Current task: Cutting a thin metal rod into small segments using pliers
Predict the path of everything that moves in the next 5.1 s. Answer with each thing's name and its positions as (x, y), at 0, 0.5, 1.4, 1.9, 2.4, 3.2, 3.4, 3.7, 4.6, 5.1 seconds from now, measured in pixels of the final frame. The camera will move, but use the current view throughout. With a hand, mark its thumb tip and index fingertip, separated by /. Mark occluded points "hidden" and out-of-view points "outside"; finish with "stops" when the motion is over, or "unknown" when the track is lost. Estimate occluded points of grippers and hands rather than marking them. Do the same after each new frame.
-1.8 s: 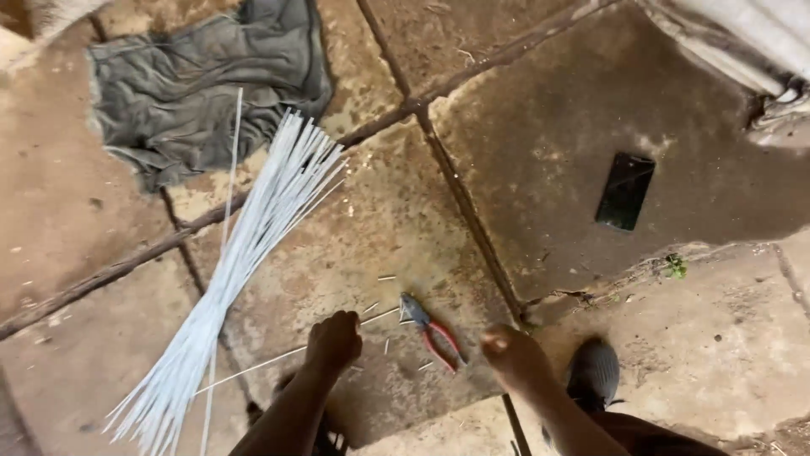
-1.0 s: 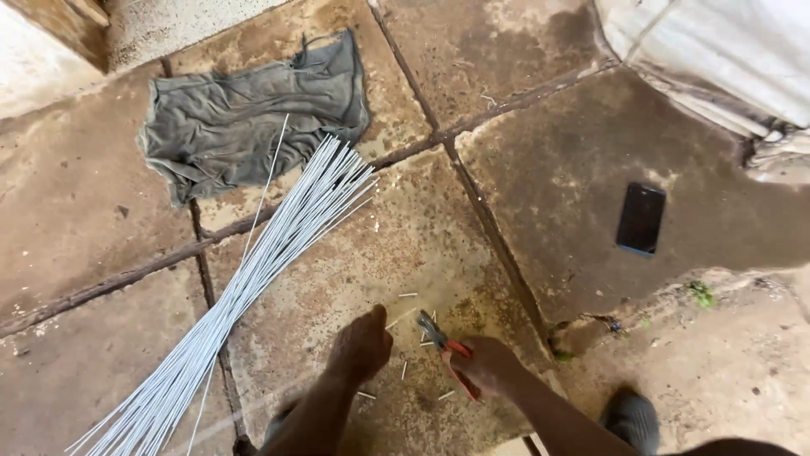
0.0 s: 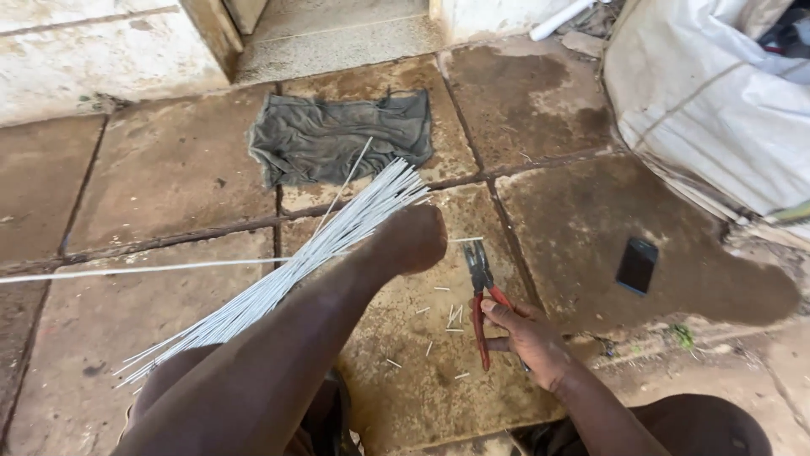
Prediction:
red-handled pliers: (485, 293) (499, 270) (518, 300) (475, 309) (480, 318) (456, 337) (453, 336) (457, 337) (470, 335) (465, 339)
single thin metal rod: (234, 262) (243, 362) (300, 330) (336, 315) (354, 327) (353, 369) (347, 372) (351, 362) (364, 362) (358, 373)
left hand: (433, 232)/(430, 238) (415, 279)/(418, 274) (441, 300)/(443, 298) (416, 291)/(425, 296) (422, 305)/(433, 306) (425, 324)/(434, 326) (418, 322)/(429, 325) (423, 321)/(436, 325) (436, 318)/(446, 318) (432, 321)/(442, 320)
right hand: (487, 306)/(474, 302) (486, 283)/(493, 305) (508, 309)/(507, 319) (473, 327)/(486, 343) (479, 326)/(473, 333) (457, 356)/(457, 361) (451, 355)/(457, 352) (454, 352)/(455, 366) (463, 350)/(474, 371) (452, 354)/(477, 375)

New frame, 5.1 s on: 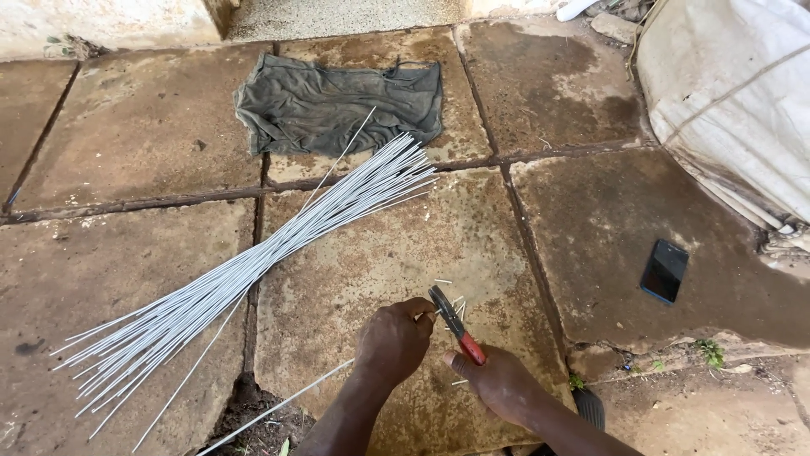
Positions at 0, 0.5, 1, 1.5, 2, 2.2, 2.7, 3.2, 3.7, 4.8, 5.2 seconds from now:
red-handled pliers: (463, 338) (466, 335) (462, 335) (464, 326) (463, 310) (460, 311) (460, 321) (464, 323) (462, 323) (462, 321) (465, 316)
single thin metal rod: (332, 372) (338, 370) (338, 373) (321, 397) (320, 363) (317, 372) (316, 382) (321, 379) (315, 378) (319, 378) (323, 379)
left hand: (426, 315)/(438, 315) (425, 319)/(438, 323) (428, 311)/(436, 316) (411, 316)/(425, 306) (417, 297)/(433, 286) (416, 299)/(431, 290) (420, 305)/(431, 310) (427, 301)/(436, 304) stops
right hand: (446, 355)/(474, 381) (453, 335)/(489, 378) (453, 334)/(457, 378) (450, 337)/(470, 370) (451, 325)/(473, 343) (449, 327)/(473, 344) (446, 340)/(470, 360) (450, 339)/(475, 355) (450, 338)/(467, 364) (446, 334)/(465, 360) (447, 327)/(472, 363)

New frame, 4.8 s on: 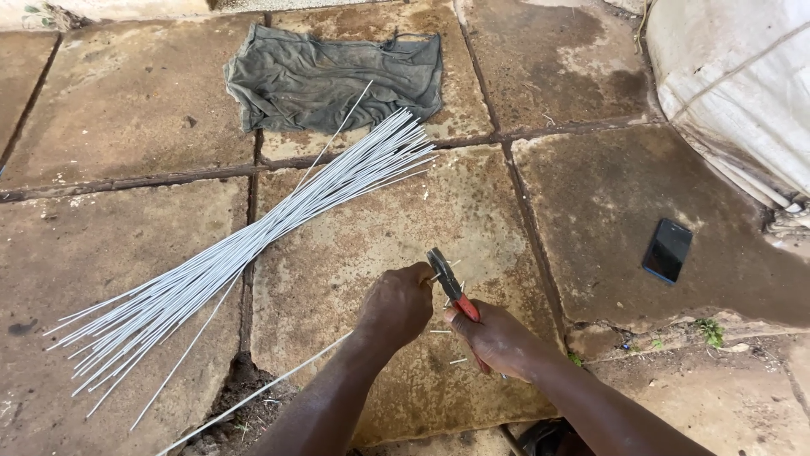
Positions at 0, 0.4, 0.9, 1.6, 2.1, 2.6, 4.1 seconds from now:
red-handled pliers: (459, 300) (463, 295) (462, 284) (458, 308) (458, 306) (467, 295) (459, 306)
single thin metal rod: (314, 357) (318, 358) (311, 338) (315, 360) (305, 355) (313, 338) (312, 367)
left hand: (424, 281)/(438, 284) (425, 278)/(439, 280) (425, 268)/(432, 273) (424, 292)/(427, 305) (423, 285)/(429, 303) (425, 276)/(423, 288) (422, 285)/(431, 301)
right hand: (443, 313)/(462, 338) (445, 306)/(470, 342) (455, 290)/(450, 329) (446, 321)/(462, 342) (442, 318)/(462, 342) (452, 303)/(459, 338) (444, 319)/(467, 337)

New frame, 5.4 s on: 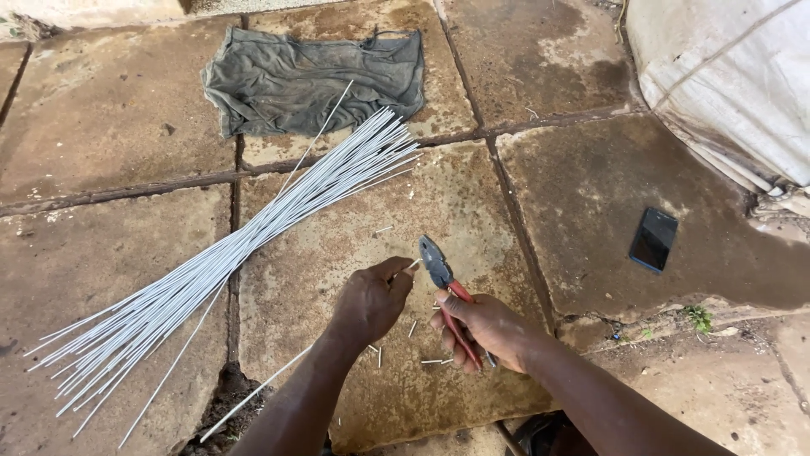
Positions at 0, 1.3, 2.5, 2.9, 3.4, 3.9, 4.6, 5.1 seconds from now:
red-handled pliers: (451, 288) (440, 307) (447, 297) (456, 298) (449, 302) (449, 302) (444, 303) (452, 295)
single thin metal rod: (304, 352) (305, 370) (315, 339) (310, 354) (313, 355) (316, 346) (321, 347) (326, 322)
left hand: (406, 270)/(416, 270) (413, 281)/(413, 302) (412, 277)/(414, 293) (407, 291)/(414, 290) (407, 286)/(415, 289) (408, 285)/(418, 288) (414, 279)/(415, 292) (409, 276)/(415, 283)
right hand: (443, 297)/(434, 329) (425, 324)/(446, 337) (437, 308)/(433, 339) (448, 317)/(453, 334) (445, 320)/(452, 334) (444, 316)/(452, 330) (431, 317)/(459, 336) (440, 303)/(447, 340)

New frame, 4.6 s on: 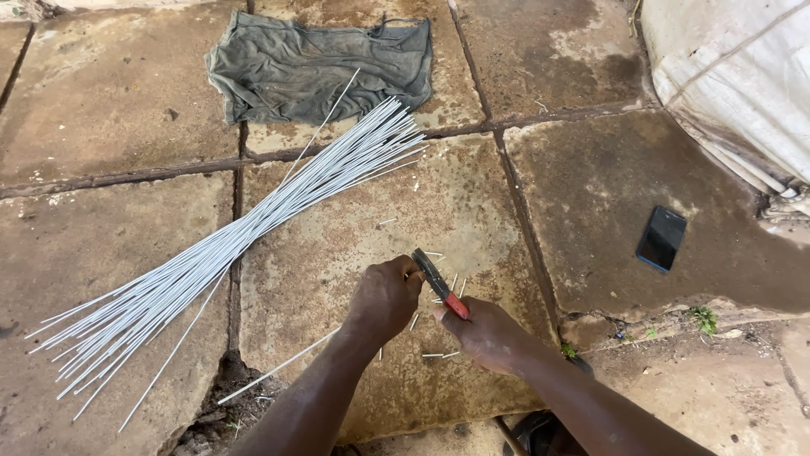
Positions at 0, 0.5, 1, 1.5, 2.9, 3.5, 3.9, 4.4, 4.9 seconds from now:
red-handled pliers: (449, 298) (457, 290) (463, 289) (459, 291) (452, 300) (451, 300) (452, 301) (453, 299) (467, 290)
single thin metal rod: (324, 338) (329, 314) (324, 328) (424, 271) (281, 391) (304, 362) (304, 363) (307, 359) (336, 324)
right hand: (435, 311)/(463, 331) (445, 297)/(451, 335) (449, 297)/(457, 332) (445, 304)/(454, 334) (447, 317)/(455, 330) (448, 314)/(455, 326) (446, 316)/(458, 332) (447, 317)/(460, 345) (462, 304)/(467, 324)

